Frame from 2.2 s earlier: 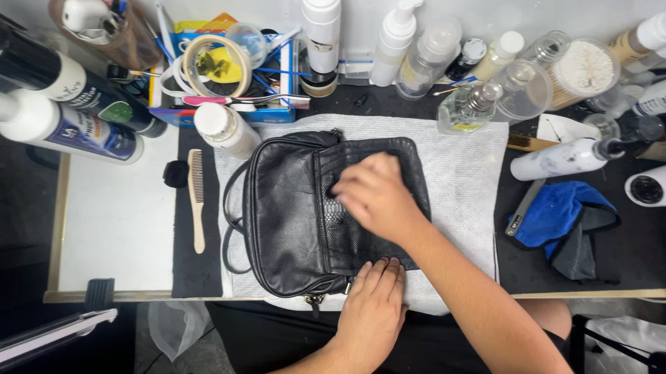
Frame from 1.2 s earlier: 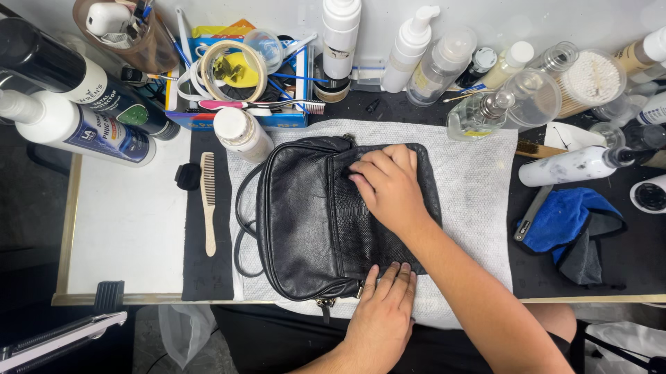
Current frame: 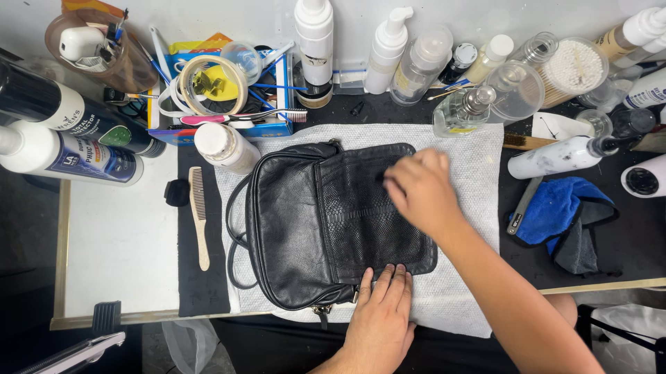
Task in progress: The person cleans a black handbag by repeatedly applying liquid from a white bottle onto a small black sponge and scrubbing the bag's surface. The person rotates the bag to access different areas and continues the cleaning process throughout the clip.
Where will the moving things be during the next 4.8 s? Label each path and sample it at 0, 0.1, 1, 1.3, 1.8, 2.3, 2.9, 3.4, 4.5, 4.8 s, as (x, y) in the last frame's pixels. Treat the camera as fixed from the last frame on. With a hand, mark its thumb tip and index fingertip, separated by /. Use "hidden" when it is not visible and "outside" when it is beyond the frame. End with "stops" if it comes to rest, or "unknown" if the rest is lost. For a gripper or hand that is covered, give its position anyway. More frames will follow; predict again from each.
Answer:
small black sponge: (384, 178) (383, 161) (374, 220) (405, 238) (368, 202) (432, 257) (346, 226) stops
white bottle with black nozzle: (559, 157) (559, 157) (559, 157) (559, 157) (559, 157) (559, 157) (559, 157) (541, 170) (413, 200) (412, 200)
left hand: (412, 326)/(407, 275) (412, 329)/(405, 275) (416, 329)/(406, 274) (415, 330)/(408, 276) (414, 329)/(408, 277) (437, 294)/(428, 246) (352, 245)/(336, 215) (353, 240)/(338, 214) stops
right hand: (386, 187)/(388, 178) (381, 167)/(383, 158) (376, 228)/(372, 220) (412, 244)/(410, 236) (374, 212)/(372, 201) (448, 260)/(439, 243) (542, 188)/(625, 167) (512, 182)/(547, 153) (423, 205)/(403, 189) (421, 204)/(401, 189)

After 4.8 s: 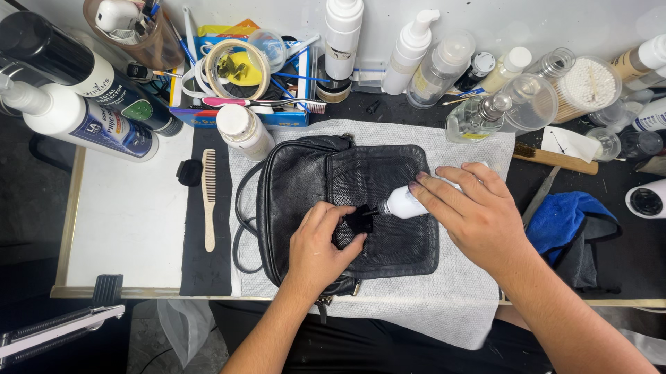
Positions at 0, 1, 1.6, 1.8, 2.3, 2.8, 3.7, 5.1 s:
small black sponge: (359, 220) (359, 220) (360, 221) (359, 219) (361, 218) (361, 216) (392, 178) (401, 237)
white bottle with black nozzle: (425, 196) (429, 198) (432, 197) (437, 194) (538, 163) (559, 169) stops
left hand: (363, 236)/(351, 212) (364, 236)/(352, 212) (364, 235)/(353, 212) (363, 235)/(353, 210) (364, 236)/(353, 209) (364, 234)/(354, 207) (345, 230)/(337, 204) (334, 221)/(336, 208)
right hand: (432, 202)/(414, 185) (430, 203)/(416, 189) (436, 204)/(421, 187) (441, 199)/(428, 185) (507, 173)/(553, 156) (519, 181)/(583, 163) (399, 184)/(404, 169) (408, 243)/(404, 231)

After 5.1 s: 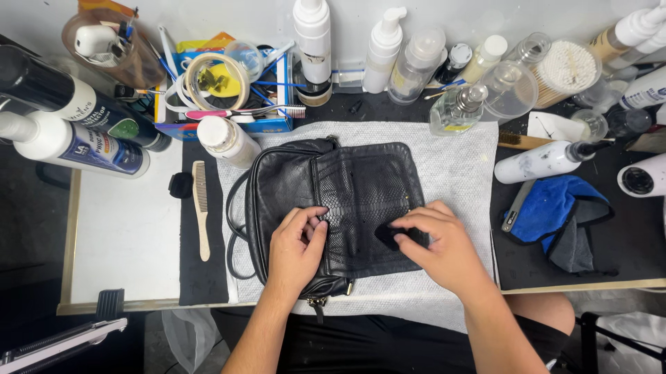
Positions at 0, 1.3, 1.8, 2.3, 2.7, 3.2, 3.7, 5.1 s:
small black sponge: (390, 236) (396, 173) (383, 163) (369, 198) (401, 233) (411, 211) (393, 169) (380, 187)
right hand: (398, 242)/(394, 230) (397, 176)/(394, 168) (384, 167)/(381, 158) (373, 203)/(368, 193) (402, 242)/(400, 231) (419, 227)/(417, 215) (394, 185)/(391, 169) (382, 199)/(381, 189)

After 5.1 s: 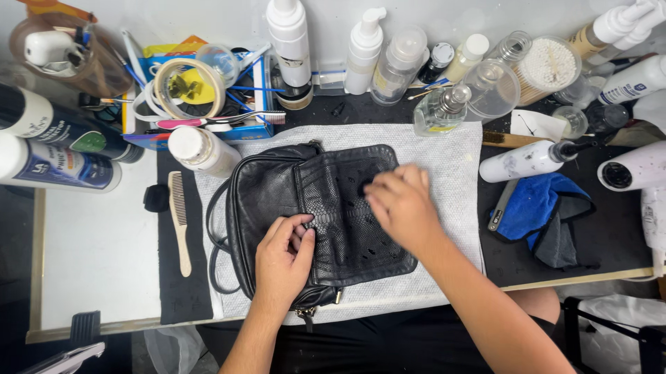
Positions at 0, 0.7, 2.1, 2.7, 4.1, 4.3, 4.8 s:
small black sponge: (367, 189) (375, 209) (387, 220) (355, 264) (367, 262) (360, 192) (373, 192)
left hand: (311, 231)/(312, 219) (312, 231)/(312, 217) (345, 271)/(324, 226) (351, 286)/(341, 227) stops
right hand: (370, 201)/(368, 191) (378, 218)/(377, 212) (389, 231)/(386, 221) (362, 266)/(352, 257) (368, 269)/(364, 261) (362, 200)/(360, 191) (378, 207)/(374, 199)

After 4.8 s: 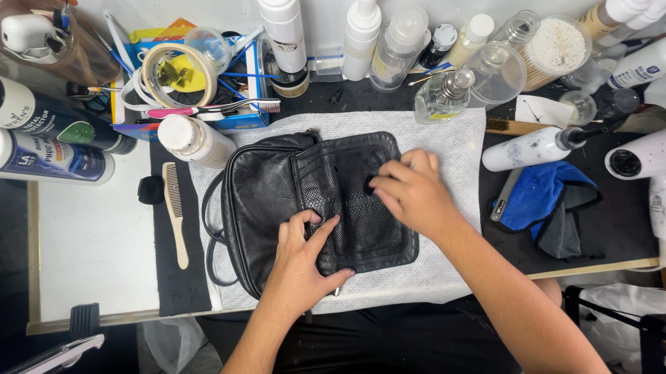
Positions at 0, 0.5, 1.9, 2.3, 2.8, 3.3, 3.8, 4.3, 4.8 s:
small black sponge: (371, 184) (363, 193) hidden hidden hidden (381, 156) (345, 194) hidden hidden
left hand: (351, 280)/(338, 221) (348, 278)/(337, 219) (341, 233)/(339, 204) (341, 236)/(338, 209) (343, 237)/(335, 206) (341, 236)/(335, 208) (342, 237)/(335, 211) (340, 238)/(334, 211) (326, 236)/(339, 212)
right hand: (376, 199)/(373, 191) (364, 206)/(360, 200) (349, 165)/(349, 156) (329, 171)/(330, 163) (356, 204)/(353, 194) (382, 162)/(382, 157) (348, 202)/(344, 194) (351, 174)/(349, 166) (402, 253)/(398, 244)

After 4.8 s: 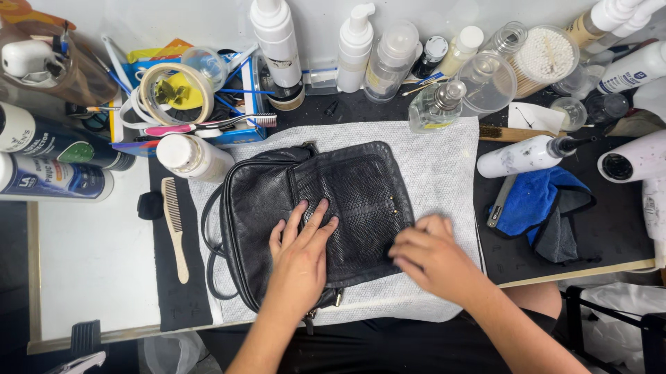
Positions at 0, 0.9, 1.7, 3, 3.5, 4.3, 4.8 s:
small black sponge: hidden (391, 252) (352, 252) (357, 254) (374, 259) (387, 238) (373, 261)
left hand: (322, 248)/(334, 223) (346, 300)/(334, 220) (333, 296)/(326, 218) (323, 294)/(312, 219) stops
right hand: (397, 262)/(393, 254) (396, 261)/(393, 252) (355, 260)/(350, 250) (363, 263)/(357, 254) (393, 270)/(378, 264) (385, 252)/(391, 228) (377, 281)/(384, 269)

